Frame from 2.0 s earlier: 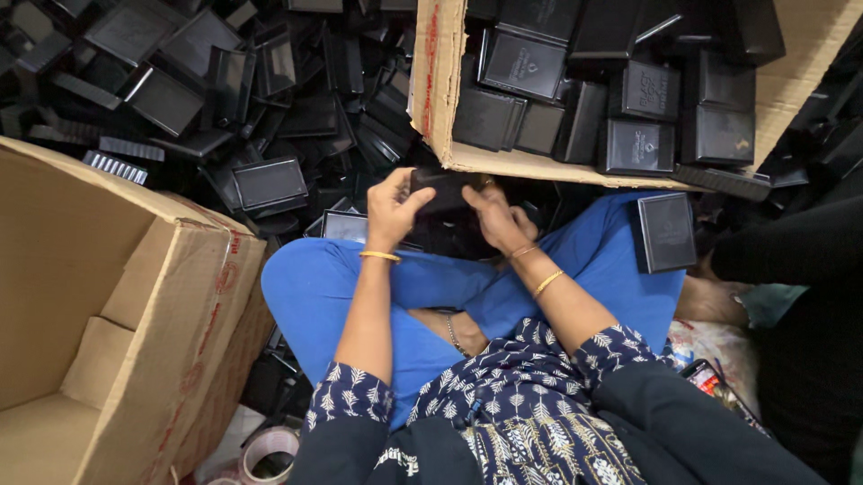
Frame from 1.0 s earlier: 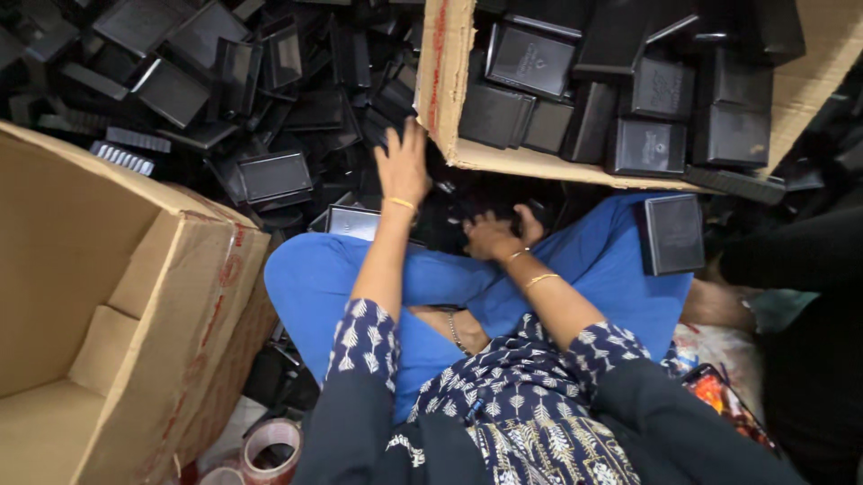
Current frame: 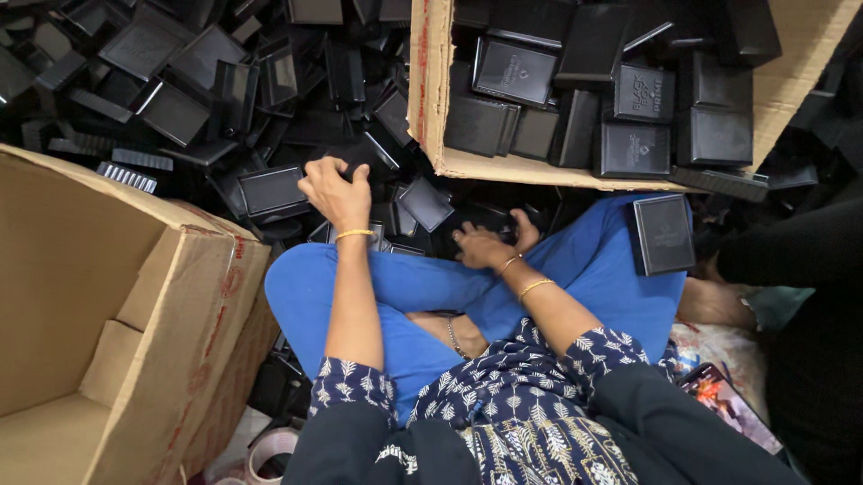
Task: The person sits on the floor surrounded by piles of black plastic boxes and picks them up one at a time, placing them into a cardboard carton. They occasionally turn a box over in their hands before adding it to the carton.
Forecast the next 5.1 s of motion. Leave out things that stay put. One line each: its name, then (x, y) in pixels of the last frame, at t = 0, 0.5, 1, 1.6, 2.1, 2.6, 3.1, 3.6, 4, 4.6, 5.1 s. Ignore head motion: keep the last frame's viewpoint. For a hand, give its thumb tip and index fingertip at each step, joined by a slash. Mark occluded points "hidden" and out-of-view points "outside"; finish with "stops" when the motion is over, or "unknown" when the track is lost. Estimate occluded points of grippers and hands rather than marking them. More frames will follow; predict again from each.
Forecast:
black plastic box: hidden hidden (415, 159) (449, 192) (447, 193) (448, 192) (449, 189) (449, 193) (453, 191) (453, 188) (480, 167)
left hand: (365, 170)/(344, 168) (436, 208)/(452, 183) (438, 201)/(431, 158) (445, 196)/(431, 172) (438, 192)/(426, 174) (434, 195)/(433, 172) (437, 196)/(435, 172) (439, 205)/(438, 178) (456, 200)/(444, 174) (444, 193)/(432, 172) (392, 181)/(348, 154)
right hand: (456, 259)/(451, 232) (456, 220)/(466, 209) (453, 221)/(464, 204) (456, 203)/(465, 168) (467, 200)/(480, 157) (471, 202)/(471, 162) (476, 198)/(477, 162) (472, 191)/(478, 158) (476, 178)/(478, 162) (475, 176)/(480, 156) (499, 207)/(543, 207)

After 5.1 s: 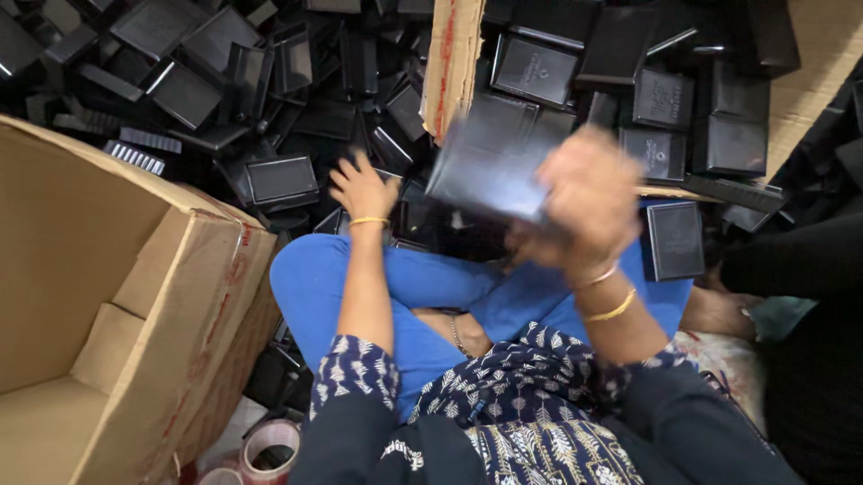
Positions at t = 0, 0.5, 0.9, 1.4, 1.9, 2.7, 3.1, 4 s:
black plastic box with ribbed sides: hidden hidden hidden (416, 175) (369, 164) (457, 190) (455, 187) (464, 199)
left hand: (398, 176)/(355, 147) (382, 179)/(374, 170) (386, 185)/(375, 175) (395, 181)/(375, 156) (358, 157)/(358, 131) (454, 188)/(452, 185) (455, 200)/(438, 159) (467, 228)/(459, 176)
right hand: (513, 206)/(558, 207) (446, 224)/(437, 203) (464, 259)/(460, 226) (457, 237)/(455, 225) (447, 223)/(444, 210) (457, 199)/(471, 176) (472, 185)/(485, 161) (493, 164)/(483, 156)

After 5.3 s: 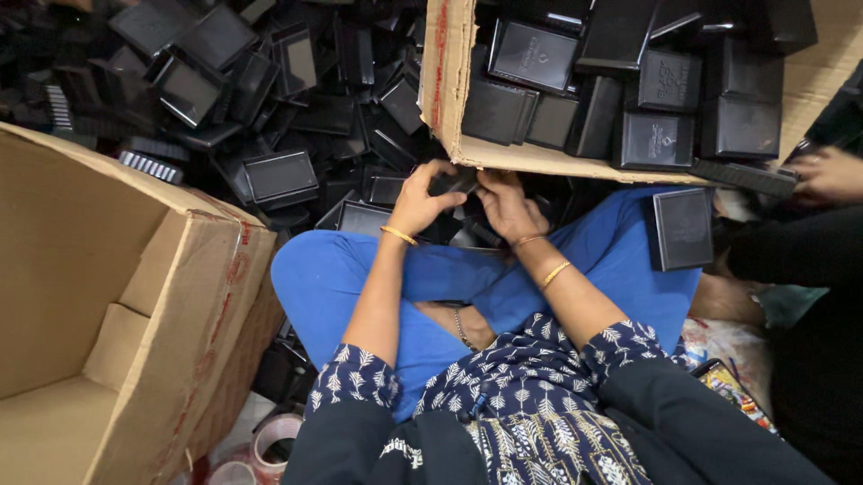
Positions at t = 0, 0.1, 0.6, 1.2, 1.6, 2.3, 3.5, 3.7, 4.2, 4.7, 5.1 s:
black plastic box with ribbed sides: (457, 183) (457, 183) (459, 188) (449, 203) (465, 196) (471, 199) (451, 197) (448, 201) (569, 59) (572, 132) (572, 132)
left hand: (463, 199)/(452, 170) (462, 200)/(452, 172) (455, 214)/(453, 174) (446, 225)/(448, 176) (468, 219)/(452, 176) (455, 226)/(457, 195) (438, 212)/(434, 194) (437, 214)/(431, 191) (401, 150)/(401, 144) (430, 171)/(422, 136) (412, 163)/(407, 124)
right hand: (481, 171)/(490, 146) (482, 171)/(497, 143) (482, 192)/(492, 148) (481, 184)/(480, 160) (492, 169)/(466, 164) (504, 184)/(458, 166) (449, 208)/(454, 182) (445, 217)/(453, 191) (460, 229)/(451, 222) (479, 262)/(443, 241) (472, 235)/(451, 215)

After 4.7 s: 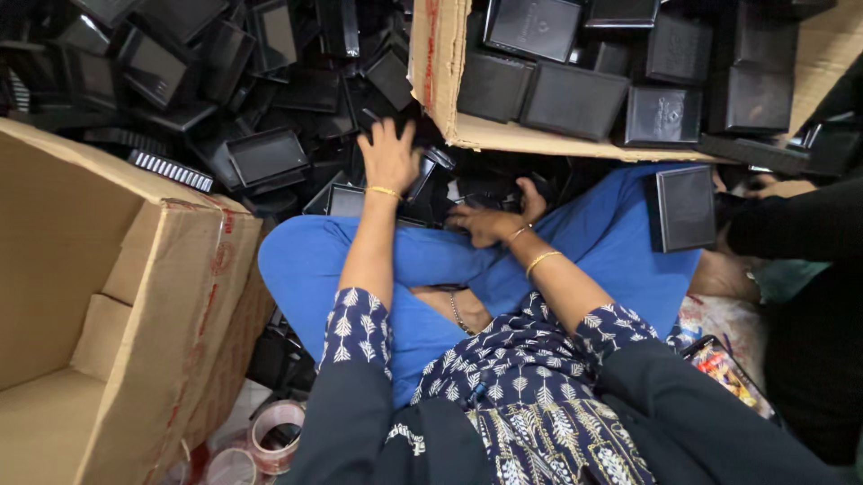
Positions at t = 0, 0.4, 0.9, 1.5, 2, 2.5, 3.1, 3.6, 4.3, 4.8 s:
black plastic box with ribbed sides: hidden hidden hidden hidden (399, 131) (409, 149) (450, 171) (450, 179) (446, 171) (450, 177)
left hand: (422, 148)/(412, 111) (402, 140)/(396, 98) (400, 146)/(393, 108) (408, 152)/(389, 118) (424, 140)/(392, 104) (400, 126)/(387, 109) (463, 187)/(449, 150) (447, 187)/(449, 156) (438, 174)/(436, 143) (446, 193)/(449, 160)
right hand: (473, 241)/(437, 221) (466, 214)/(444, 194) (454, 223)/(462, 193) (444, 187)/(469, 158) (442, 187)/(463, 158) (451, 171)/(456, 148) (468, 161)/(458, 139) (478, 154)/(469, 131) (460, 174)/(459, 135) (463, 168)/(463, 134)

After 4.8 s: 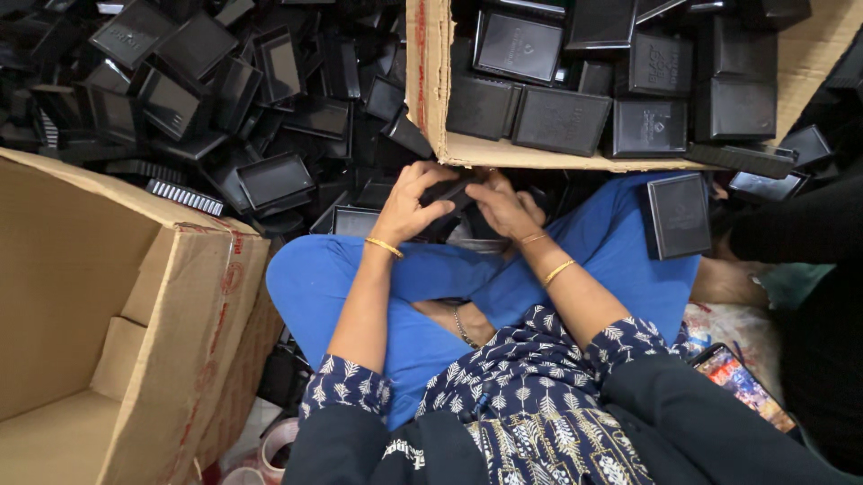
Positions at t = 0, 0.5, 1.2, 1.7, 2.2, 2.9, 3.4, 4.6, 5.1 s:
black plastic box with ribbed sides: (454, 194) (465, 186) (440, 205) (606, 18) stops
black plastic box: hidden hidden hidden hidden hidden hidden hidden (420, 150) (433, 170)
left hand: (448, 209)/(450, 178) (461, 198)/(449, 162) (345, 147)/(367, 133) (400, 178)/(385, 153) (397, 159)/(379, 143) (373, 140)/(363, 154) (410, 180)/(387, 151) (408, 164)/(400, 163) (426, 182)/(425, 172)
right hand: (465, 185)/(464, 152) (485, 158)/(468, 151) (477, 209)/(476, 184) (440, 207)/(435, 197) (472, 235)/(469, 222) (478, 203)/(479, 182) (460, 200)/(468, 178) (453, 185)/(488, 138) (451, 190)/(471, 146)

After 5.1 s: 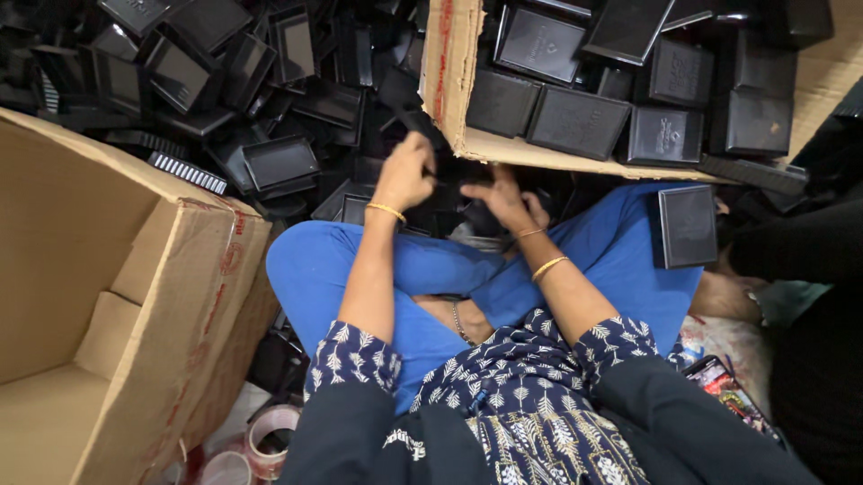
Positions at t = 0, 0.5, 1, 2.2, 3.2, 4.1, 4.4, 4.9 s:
black plastic box: (438, 164) (457, 180) (457, 176) (461, 174) hidden (755, 50) stops
black plastic box half: hidden hidden hidden hidden hidden hidden (372, 124) (410, 191)
left hand: (430, 176)/(431, 166) (458, 190)/(447, 163) (462, 184)/(449, 160) (458, 181)/(448, 152) (359, 119)/(360, 112) (386, 126)/(382, 135) (379, 130)/(378, 137) (393, 191)/(398, 187)
right hand: (455, 186)/(478, 143) (469, 195)/(464, 160) (473, 192)/(470, 156) (484, 155)/(458, 154) (438, 223)/(420, 211) (451, 206)/(457, 177) (449, 211)/(453, 182) (471, 209)/(460, 188)

